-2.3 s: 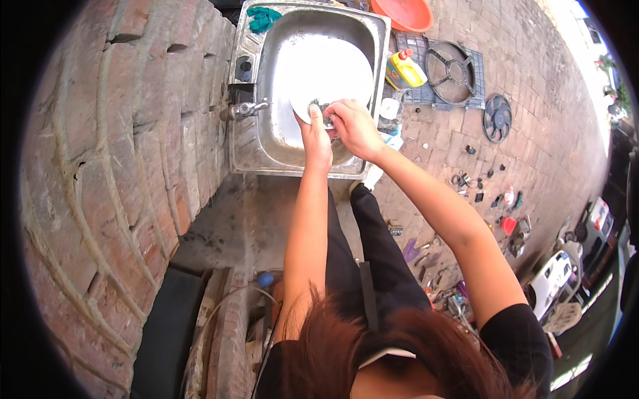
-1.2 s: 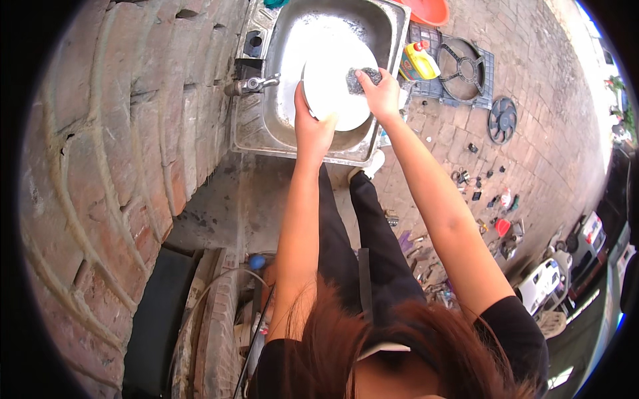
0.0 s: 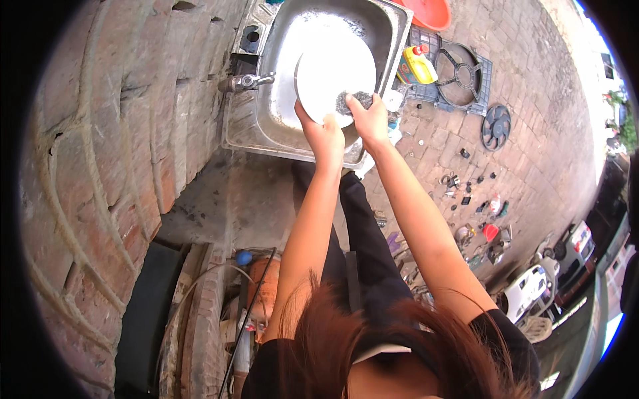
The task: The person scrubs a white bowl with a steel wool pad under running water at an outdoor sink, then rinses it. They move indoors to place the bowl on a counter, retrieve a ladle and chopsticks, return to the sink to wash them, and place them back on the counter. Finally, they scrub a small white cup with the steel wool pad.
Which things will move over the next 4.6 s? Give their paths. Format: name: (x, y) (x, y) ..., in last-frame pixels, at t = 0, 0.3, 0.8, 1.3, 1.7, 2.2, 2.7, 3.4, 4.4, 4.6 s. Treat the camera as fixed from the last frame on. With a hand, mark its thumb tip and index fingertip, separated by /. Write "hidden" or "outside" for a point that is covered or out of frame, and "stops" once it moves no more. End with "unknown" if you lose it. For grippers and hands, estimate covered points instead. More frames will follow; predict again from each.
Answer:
white bowl: (335, 82) (341, 77) (347, 81) (371, 104) (346, 98) (358, 94) (343, 73) (311, 91) (289, 92) (287, 91)
steel wool pad: (353, 103) (371, 74) (365, 105) (365, 71) (371, 85) (344, 83) (349, 94) (298, 35) (279, 83) (276, 81)
metal tap handle: (255, 81) (255, 81) (255, 81) (255, 81) (255, 81) (255, 81) (255, 81) (257, 75) (260, 69) (260, 69)
left hand: (326, 115)/(304, 92) (332, 111)/(314, 86) (344, 118)/(314, 92) (343, 113)/(343, 89) (331, 121)/(324, 96) (338, 120)/(334, 94) (322, 102)/(316, 72) (295, 99)/(290, 88) (285, 116)/(285, 108) (282, 113)/(281, 104)
right hand: (351, 97)/(357, 94) (367, 69)/(371, 66) (365, 98)/(367, 97) (360, 71)/(360, 54) (369, 80)/(386, 65) (341, 86)/(339, 80) (347, 96)/(349, 87) (290, 36)/(306, 28) (284, 83)/(278, 80) (281, 80)/(273, 77)

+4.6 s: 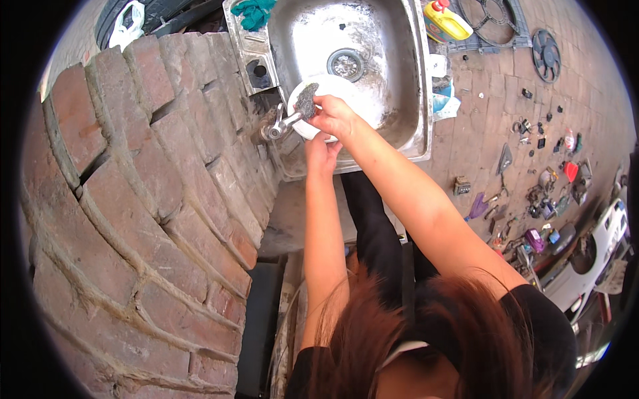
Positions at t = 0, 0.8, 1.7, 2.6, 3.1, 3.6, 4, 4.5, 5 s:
white bowl: (323, 105) (330, 107) (356, 111) (328, 75) (326, 80) (326, 77) (318, 69) (317, 83) (319, 90)
steel wool pad: (307, 101) (315, 116) (355, 80) (312, 78) (309, 68) (332, 77) (321, 83) (344, 77) (342, 73)
left hand: (328, 130)/(323, 119) (322, 122)/(328, 118) (347, 129)/(359, 122) (312, 86)/(323, 80) (311, 93)/(316, 83) (305, 89)/(303, 78) (302, 86)/(304, 76) (323, 108)/(312, 97) (325, 119)/(317, 106)
right hand: (311, 98)/(302, 97) (319, 115)/(311, 113) (359, 73)/(361, 63) (320, 88)/(321, 84) (312, 75)/(314, 71) (342, 83)/(337, 78) (331, 91)/(328, 88) (339, 78)/(355, 72) (333, 80)/(353, 68)

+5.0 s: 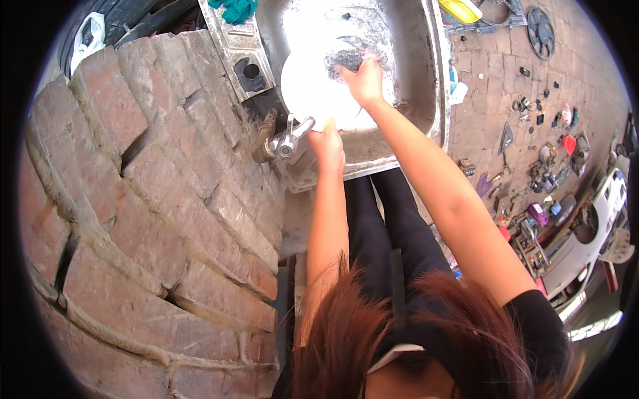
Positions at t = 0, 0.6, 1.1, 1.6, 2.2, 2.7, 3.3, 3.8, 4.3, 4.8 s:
white bowl: (321, 86) (329, 82) (322, 78) (326, 78) (330, 83) (332, 79) (332, 105) (346, 103) (342, 103) (339, 89)
steel wool pad: (344, 64) (355, 65) (352, 58) (352, 88) (355, 51) (340, 43) (307, 75) (329, 77) (349, 79) (367, 60)
left hand: (331, 119)/(320, 104) (332, 111)/(316, 95) (325, 111)/(304, 91) (326, 108)/(308, 96) (328, 112)/(312, 92) (354, 114)/(350, 104) (338, 118)/(331, 102) (333, 124)/(332, 107) (321, 118)/(322, 104) (323, 110)/(327, 95)
right hand: (336, 72)/(356, 58) (349, 70)/(360, 61) (350, 64)/(354, 61) (346, 89)/(357, 83) (356, 56)/(360, 41) (337, 49)/(341, 38) (304, 74)/(296, 66) (342, 60)/(337, 70) (347, 76)/(341, 59) (372, 55)/(365, 49)

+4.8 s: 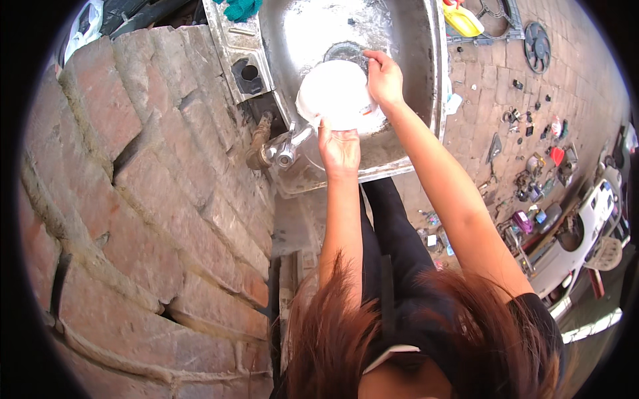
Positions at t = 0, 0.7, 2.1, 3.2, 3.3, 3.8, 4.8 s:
white bowl: (336, 96) (342, 111) (328, 87) (323, 93) (322, 82) (332, 83) (361, 105)
steel wool pad: (366, 68) hidden (380, 71) (340, 78) (331, 91) (341, 107) (329, 94)
left hand: (319, 116)/(323, 101) (316, 138)/(323, 116) (340, 112)/(332, 99) (330, 118)/(314, 102) (328, 110)/(312, 95) (329, 119)/(307, 98) (338, 125)/(329, 95)
right hand: (371, 63)/(365, 56) (357, 62)/(347, 70) (364, 76)/(365, 62) (338, 78)/(361, 64) (328, 85)/(359, 72) (339, 101)/(364, 87) (324, 90)/(318, 67)

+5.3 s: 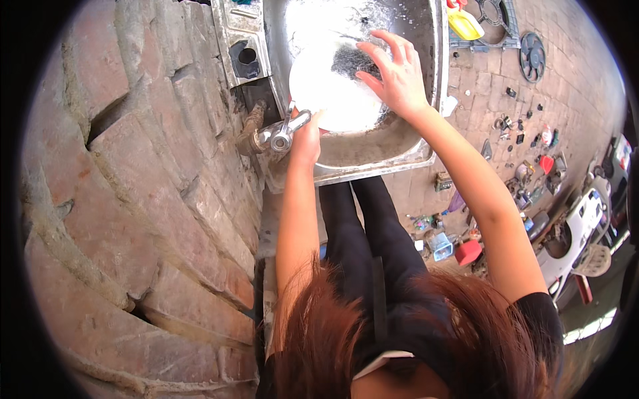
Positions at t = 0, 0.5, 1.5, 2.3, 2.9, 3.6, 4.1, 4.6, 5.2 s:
white bowl: (332, 82) (340, 79) (343, 95) (341, 59) (337, 77) (348, 93) (340, 86) (338, 57) (338, 80)
steel wool pad: (351, 62) (342, 57) (400, 42) hidden hidden (390, 139) (377, 135) (393, 109) (411, 79)
left hand: (322, 107)/(305, 87) (315, 82)/(311, 75) (333, 118)/(308, 95) (327, 82)/(310, 70) (327, 99)/(307, 78) (320, 51)/(334, 45) (307, 48)/(327, 46) (308, 79)/(319, 72) (331, 101)/(330, 90)
right hand: (369, 66)/(369, 42) (348, 72)/(341, 60) (393, 37)/(396, 31) (346, 80)/(360, 67) (362, 71)/(377, 59) (365, 120)/(364, 121) (355, 113)/(355, 116) (368, 73)/(372, 67) (401, 67)/(399, 72)

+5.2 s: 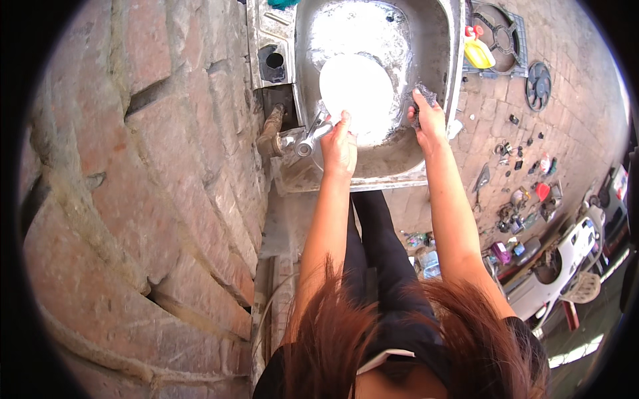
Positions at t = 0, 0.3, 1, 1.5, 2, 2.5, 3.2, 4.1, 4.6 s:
white bowl: (356, 95) (364, 101) (368, 113) (374, 94) (365, 121) (364, 111) (337, 75) (388, 122) (390, 189)
steel wool pad: (422, 102) (401, 124) (388, 110) (367, 121) (343, 109) (336, 118) (384, 69) (451, 130) (490, 107)
left hand: (347, 114)/(347, 103) (329, 123)/(335, 112) (347, 76)/(358, 80) (349, 79)/(346, 75) (332, 122)/(333, 112) (317, 116)/(329, 106) (338, 97)/(326, 76) (377, 146)/(387, 138) (387, 202)/(419, 192)
right hand: (415, 89)/(412, 94) (407, 89)/(389, 87) (369, 109)/(375, 111) (359, 125)/(372, 125) (342, 97)/(332, 103) (331, 93)/(324, 101) (379, 76)/(362, 59) (447, 128)/(452, 113) (488, 110)/(485, 92)

